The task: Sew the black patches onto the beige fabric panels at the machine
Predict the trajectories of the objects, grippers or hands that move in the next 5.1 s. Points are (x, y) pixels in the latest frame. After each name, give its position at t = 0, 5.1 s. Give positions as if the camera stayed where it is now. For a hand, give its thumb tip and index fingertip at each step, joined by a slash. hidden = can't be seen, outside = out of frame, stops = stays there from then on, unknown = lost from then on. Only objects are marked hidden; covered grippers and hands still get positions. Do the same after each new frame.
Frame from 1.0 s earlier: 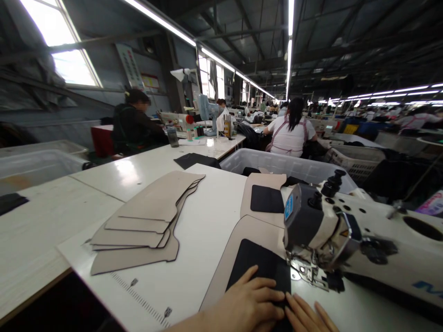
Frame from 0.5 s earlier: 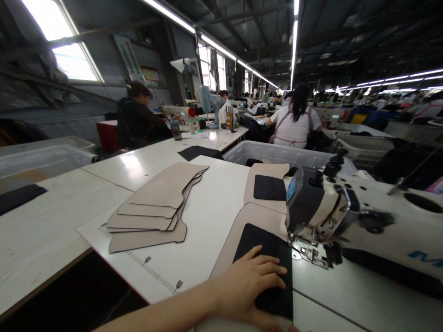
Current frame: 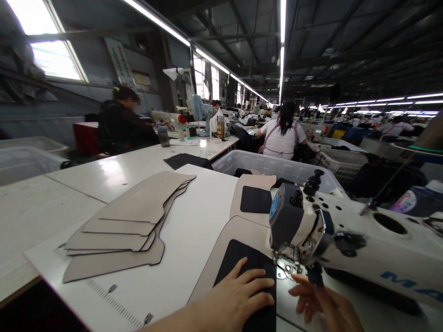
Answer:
beige fabric panel with black patch: (239, 272) (244, 249)
left hand: outside/(279, 310) (251, 266)/(274, 275)

